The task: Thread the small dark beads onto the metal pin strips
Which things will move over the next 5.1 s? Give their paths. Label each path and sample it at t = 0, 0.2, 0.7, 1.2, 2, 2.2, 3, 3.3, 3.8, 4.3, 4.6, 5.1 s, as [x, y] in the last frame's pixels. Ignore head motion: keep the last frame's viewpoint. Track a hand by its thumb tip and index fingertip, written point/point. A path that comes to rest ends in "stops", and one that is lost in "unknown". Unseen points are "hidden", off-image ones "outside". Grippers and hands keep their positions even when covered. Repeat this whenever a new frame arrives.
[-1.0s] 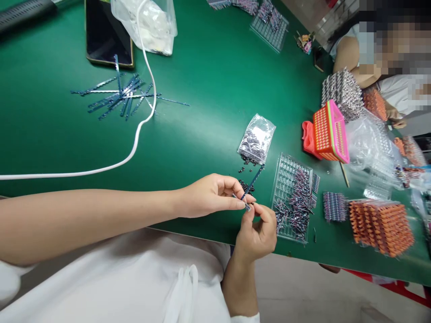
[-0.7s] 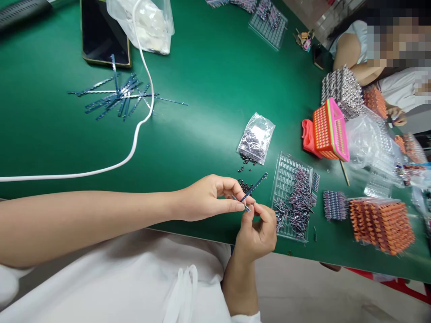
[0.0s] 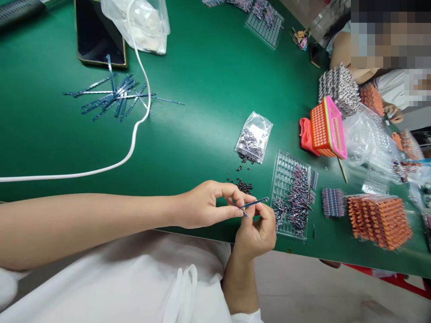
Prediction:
long blue metal strip: [255, 203] [253, 196] [255, 206] [253, 201] [253, 196] [249, 183] [256, 184] stops
short beaded metal pin: [244, 214] [245, 211] [245, 216] [246, 216] [246, 216] [246, 208] [243, 205] stops
left hand: [243, 214]/[239, 213] [245, 212]/[239, 211] [241, 215]/[240, 215] [245, 217]/[238, 216] [246, 216]/[239, 214] [246, 208]/[236, 204] [242, 203]/[236, 204] stops
right hand: [251, 205]/[253, 203] [250, 205]/[252, 204] [251, 203]/[252, 203] [253, 205]/[256, 204] [253, 205]/[254, 205] [253, 205]/[254, 207] [246, 208]/[247, 210] stops

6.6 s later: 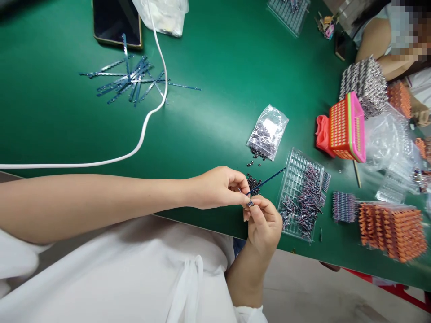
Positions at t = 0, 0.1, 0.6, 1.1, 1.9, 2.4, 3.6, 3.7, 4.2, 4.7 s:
long blue metal strip: [267, 180] [267, 181] [266, 182] [266, 186] [267, 185] [266, 185] [266, 190] [267, 192] stops
short beaded metal pin: [251, 204] [250, 203] [251, 203] [251, 203] [250, 202] [248, 204] [245, 210] stops
left hand: [250, 203]/[244, 200] [250, 204]/[245, 200] [249, 202]/[246, 203] [246, 200]/[247, 202] [246, 200]/[246, 201] [248, 201]/[244, 204] [247, 208]/[241, 209] stops
right hand: [253, 206]/[251, 203] [253, 206]/[251, 203] [253, 204]/[251, 204] [253, 206]/[251, 203] [252, 205]/[250, 202] [251, 206]/[248, 204] [248, 210]/[246, 210] stops

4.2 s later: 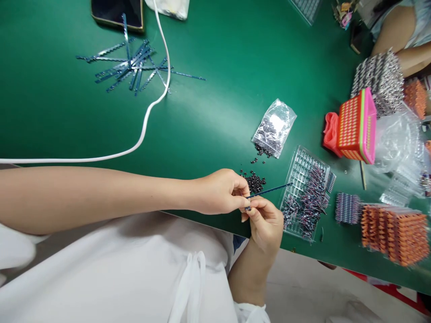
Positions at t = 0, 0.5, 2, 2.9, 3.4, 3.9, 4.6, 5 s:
long blue metal strip: [270, 190] [269, 192] [278, 197] [275, 171] [272, 156] [264, 150] [268, 164] [271, 195]
short beaded metal pin: [248, 208] [247, 208] [255, 202] [305, 210] hidden hidden hidden hidden
short beaded metal pin: hidden hidden hidden hidden hidden hidden [249, 191] [258, 200]
left hand: [250, 206]/[242, 208] [249, 206]/[241, 209] [257, 203]/[249, 202] [259, 187]/[249, 187] [255, 177]/[247, 171] [254, 176]/[251, 172] [254, 185]/[250, 185] [258, 201]/[255, 201]
right hand: [249, 207]/[249, 206] [248, 207]/[248, 206] [256, 205]/[254, 204] [307, 214]/[305, 211] [261, 207]/[259, 200] [250, 203]/[247, 194] [252, 197]/[248, 196] [262, 200]/[263, 199]

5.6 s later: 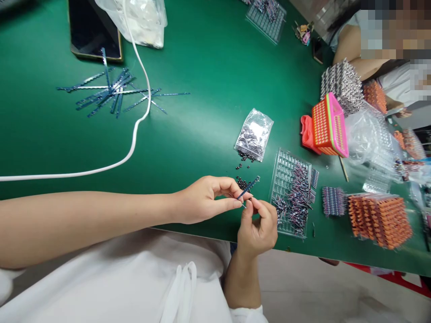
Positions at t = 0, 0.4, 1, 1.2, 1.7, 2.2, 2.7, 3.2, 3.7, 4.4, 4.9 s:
long blue metal strip: [249, 188] [253, 199] [252, 179] [252, 179] [253, 180] [254, 181] [255, 181] [256, 181] [255, 180] [249, 183] [249, 182]
left hand: [243, 204]/[237, 204] [241, 207]/[241, 208] [242, 199]/[238, 200] [242, 199]/[238, 200] [240, 197]/[237, 201] [240, 198]/[234, 201] [238, 197]/[233, 201] [238, 198]/[234, 202] [237, 200]/[234, 202] [236, 205]/[228, 209] [234, 206]/[229, 209]
right hand: [249, 203]/[252, 201] [248, 203]/[252, 202] [247, 206]/[246, 206] [246, 206]/[245, 206] [245, 206]/[244, 206] [243, 206]/[243, 206] [243, 206]/[243, 205] [242, 206]/[241, 205] [242, 206]/[241, 206] [239, 211]/[239, 208] [239, 210]/[238, 208]

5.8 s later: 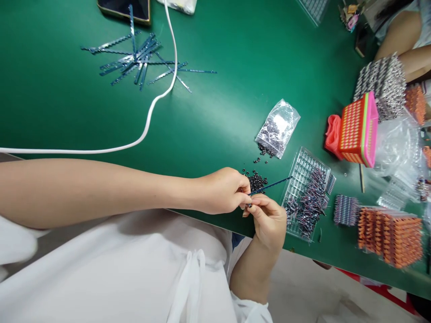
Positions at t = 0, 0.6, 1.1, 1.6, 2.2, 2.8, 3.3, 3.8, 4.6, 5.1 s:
long blue metal strip: [271, 185] [270, 186] [273, 183] [270, 182] [264, 170] [267, 168] [266, 145] hidden hidden hidden
short beaded metal pin: [249, 205] [248, 206] [250, 202] [256, 195] [250, 192] [303, 211] hidden hidden hidden hidden
left hand: [247, 199]/[243, 206] [247, 199]/[243, 206] [250, 198]/[245, 202] [257, 191]/[250, 196] [256, 187]/[241, 192] [260, 183]/[252, 188] [248, 166]/[247, 165] unknown
right hand: [250, 205]/[250, 203] [249, 204]/[251, 203] [250, 202]/[252, 199] [257, 197]/[253, 196] [251, 198]/[247, 199] [303, 217]/[302, 210] unknown

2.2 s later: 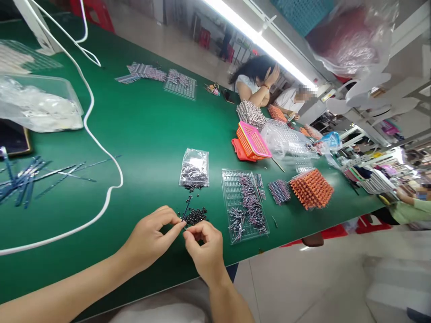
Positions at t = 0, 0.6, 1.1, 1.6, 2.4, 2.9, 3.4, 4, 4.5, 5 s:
long blue metal strip: [188, 205] [189, 201] [174, 188] hidden hidden hidden hidden hidden hidden hidden
short beaded metal pin: [185, 230] [241, 213] hidden hidden hidden hidden hidden hidden hidden hidden
left hand: [185, 222]/[177, 234] [187, 217]/[187, 225] [168, 211]/[169, 210] unknown
right hand: [188, 234]/[186, 236] [241, 218]/[241, 213] unknown

